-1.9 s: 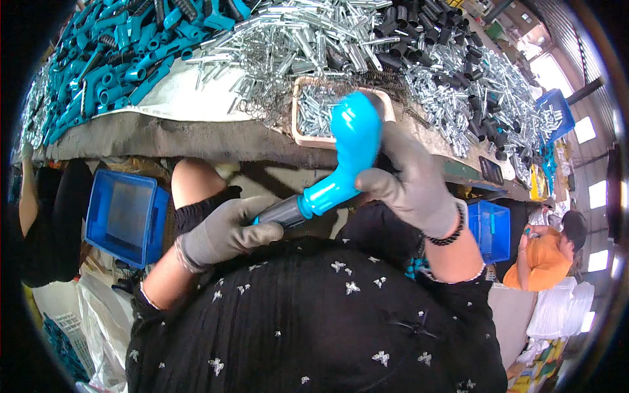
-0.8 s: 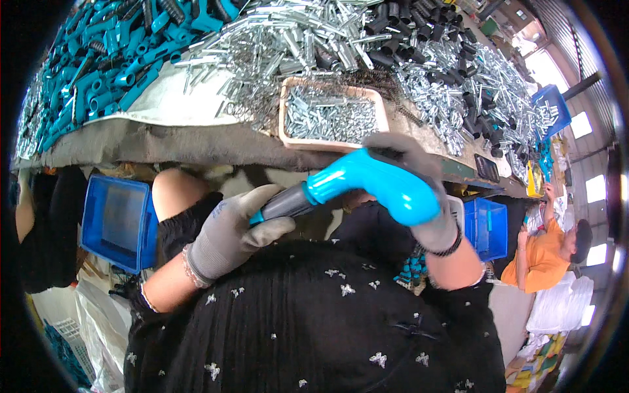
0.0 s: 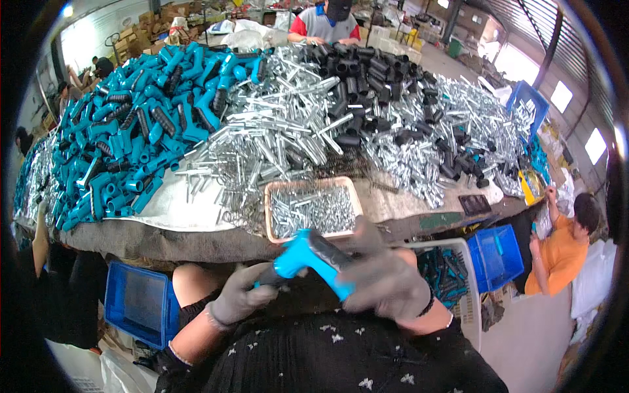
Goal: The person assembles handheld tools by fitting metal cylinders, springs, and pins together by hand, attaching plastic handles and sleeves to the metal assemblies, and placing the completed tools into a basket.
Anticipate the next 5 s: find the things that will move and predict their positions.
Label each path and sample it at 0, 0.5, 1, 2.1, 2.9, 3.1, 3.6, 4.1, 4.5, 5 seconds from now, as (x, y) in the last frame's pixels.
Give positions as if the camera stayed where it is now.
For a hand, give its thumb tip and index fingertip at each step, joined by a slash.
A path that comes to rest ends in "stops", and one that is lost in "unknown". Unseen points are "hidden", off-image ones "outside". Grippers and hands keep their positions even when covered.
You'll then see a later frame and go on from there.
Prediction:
teal and black pistol-grip tool: (293, 261) (307, 271) (237, 274) (211, 302) (210, 305) (211, 303) (212, 300) (214, 303) (291, 299) (317, 267)
short metal nozzle tip: hidden hidden hidden (295, 285) (303, 286) (302, 284) (301, 289) (310, 292) hidden hidden
left hand: (282, 294)/(291, 276) (280, 308)/(283, 287) (266, 313)/(259, 293) (227, 304)/(239, 287) (226, 308)/(238, 288) (229, 305)/(239, 286) (229, 303)/(240, 285) (235, 303)/(246, 288) (282, 307)/(278, 296) (262, 268)/(252, 262)
right hand: (386, 301)/(354, 286) (372, 244)/(347, 236) (345, 151)/(344, 156) (294, 285)/(292, 275) (290, 294)/(289, 279) (294, 289)/(290, 265) (295, 300)/(294, 282) (295, 305)/(301, 289) (315, 292)/(303, 279) (328, 264)/(342, 255)

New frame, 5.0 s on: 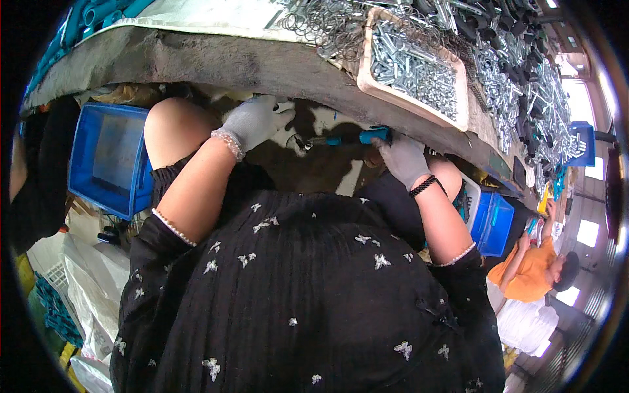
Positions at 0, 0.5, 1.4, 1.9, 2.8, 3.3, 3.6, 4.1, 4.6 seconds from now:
teal and black pistol-grip tool: (354, 139) (341, 135) hidden hidden hidden (376, 178) (460, 242) (469, 194) (473, 188)
left hand: (291, 116)/(276, 104) (291, 120)/(275, 110) (363, 125)/(377, 101) (363, 138)/(379, 113) (369, 138)/(374, 108) (321, 162)/(330, 145) (375, 194)/(400, 157) (280, 178)/(290, 150) (286, 174)/(293, 143)
right hand: (372, 141)/(387, 137) (352, 142)/(364, 131) (328, 152)/(330, 150) (334, 154)/(333, 151) (317, 149)/(318, 142) (407, 220)/(407, 208) (460, 284)/(476, 262) (470, 199)/(476, 199) (473, 201)/(485, 195)

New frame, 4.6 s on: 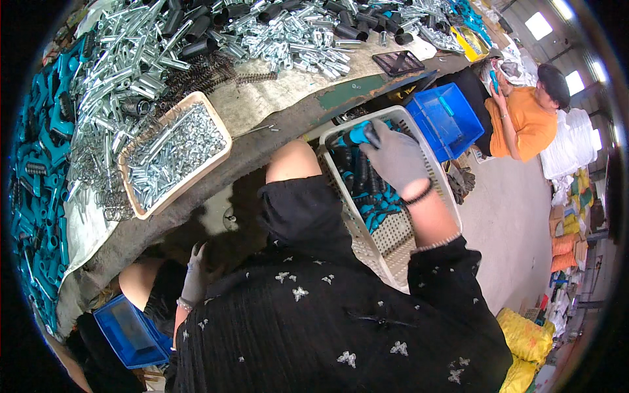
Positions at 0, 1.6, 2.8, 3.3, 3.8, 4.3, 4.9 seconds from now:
left hand: (220, 266)/(207, 242) (218, 268)/(207, 249) (223, 277)/(208, 256) (153, 259)/(147, 242) (109, 134)/(111, 115) (76, 153)/(69, 138) (191, 265)/(151, 212)
right hand: (367, 146)/(377, 126) (323, 154)/(326, 153) (349, 177)/(359, 165) (132, 88)/(133, 79) (221, 61)/(226, 55) (227, 39)/(235, 28) (179, 240)/(168, 208)

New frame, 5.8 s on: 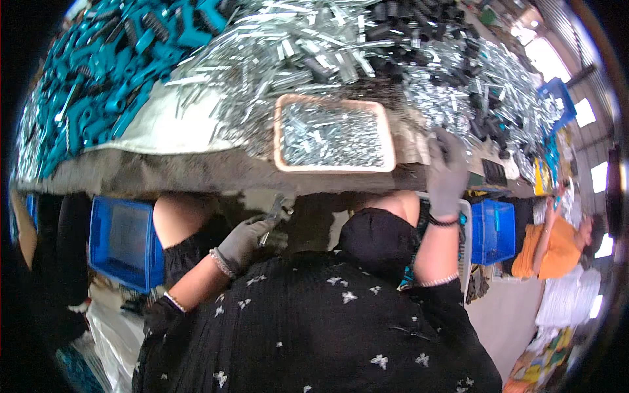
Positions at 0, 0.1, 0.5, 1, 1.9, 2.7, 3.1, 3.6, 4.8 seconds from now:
long steel tube: (269, 226) (268, 220) (225, 259) (124, 229) (141, 244) (293, 237) (281, 247) (269, 250) (229, 254)
slotted steel cylinder: (279, 206) (281, 208) (245, 249) (120, 217) (140, 229) (308, 215) (303, 237) (295, 239) (244, 241)
dark coil spring: (426, 132) (402, 147) (262, 237) hidden hidden hidden hidden hidden hidden
long steel firing pin: hidden hidden hidden (144, 240) (156, 244) (335, 240) (344, 224) (328, 225) (264, 223)
left hand: (275, 222)/(282, 220) (269, 230)/(273, 224) (232, 264)/(230, 252) (138, 232)/(140, 220) (153, 252)/(154, 253) (300, 255)/(306, 234) (281, 260)/(286, 234) (277, 256)/(274, 240) (230, 258)/(225, 249)
right hand: (427, 144)/(433, 134) (399, 177)/(401, 161) (278, 243)/(271, 226) (249, 208)/(253, 199) (246, 234)/(239, 222) (339, 242)/(340, 236) (343, 226)/(349, 221) (318, 232)/(323, 227) (263, 214)/(264, 215)

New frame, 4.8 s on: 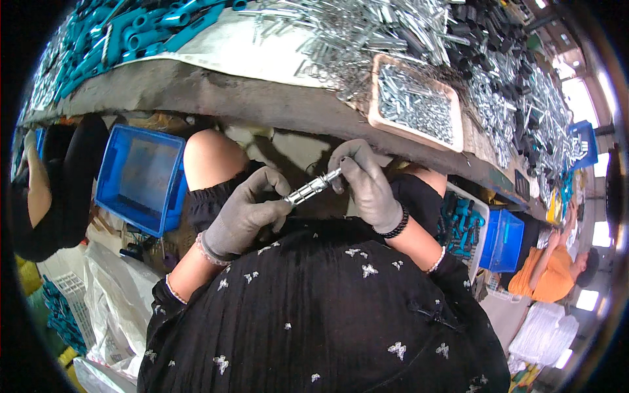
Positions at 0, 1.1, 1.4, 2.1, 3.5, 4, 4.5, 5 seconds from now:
long steel tube: (290, 201) (280, 206) (269, 202) (228, 207) (321, 212) (316, 209) (319, 216) (313, 218)
slotted steel cylinder: (311, 190) (301, 195) (285, 188) (255, 172) hidden hidden hidden hidden
long steel firing pin: (334, 174) (320, 181) (302, 176) (272, 157) hidden hidden hidden hidden
teal slotted plastic sleeve: (194, 29) (194, 29) (194, 29) (227, 44) (372, 205) (361, 203) (368, 179) (356, 180)
small steel pin: hidden hidden hidden hidden hidden hidden (395, 116) (376, 175)
left hand: (291, 206)/(285, 196) (280, 212)/(276, 203) (266, 210)/(264, 200) (235, 191)/(238, 189) (336, 190)/(341, 186) (337, 196)/(341, 181) (361, 184)/(363, 184) (351, 183)/(351, 185)
right hand: (339, 164)/(337, 165) (326, 183)/(322, 173) (313, 140)/(306, 117) (264, 60)/(263, 27) (383, 203)/(382, 197) (371, 199)/(369, 195) (405, 113)/(408, 114) (385, 176)/(391, 171)

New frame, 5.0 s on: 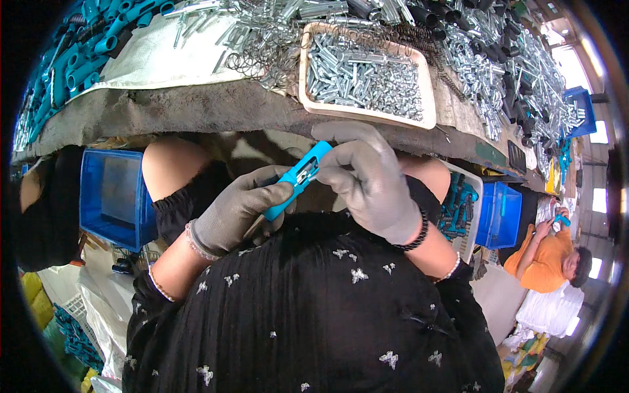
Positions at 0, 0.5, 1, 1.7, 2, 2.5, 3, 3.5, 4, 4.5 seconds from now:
long steel tube: (255, 226) (261, 226) (270, 223) (285, 218) (290, 217) (280, 218) (270, 219) (260, 220) (248, 230) (239, 239)
teal slotted plastic sleeve: (298, 179) (293, 188) (304, 193) (324, 146) (323, 144) (321, 147) (317, 171) (281, 151) (259, 144) (262, 160)
small steel stud: hidden hidden hidden (405, 92) (339, 149) (324, 172) hidden hidden hidden hidden
small steel stud: hidden hidden hidden hidden hidden hidden hidden (403, 85) (280, 149) hidden
left hand: (290, 184)/(299, 182) (295, 188)/(305, 185) (298, 213)/(310, 184) (309, 166)/(318, 140) (309, 157)/(321, 136) (307, 185)/(309, 140) (304, 197)/(307, 167) (266, 150)/(292, 153) (222, 131)/(271, 145) (225, 151)/(286, 168)
right hand: (324, 174)/(333, 165) (310, 183)/(319, 177) (310, 196)/(317, 172) (414, 95)/(411, 88) (356, 155)/(349, 145) (317, 183)/(329, 170) (315, 207)/(313, 188) (409, 90)/(408, 86) (293, 155)/(286, 144) (272, 177)/(298, 130)

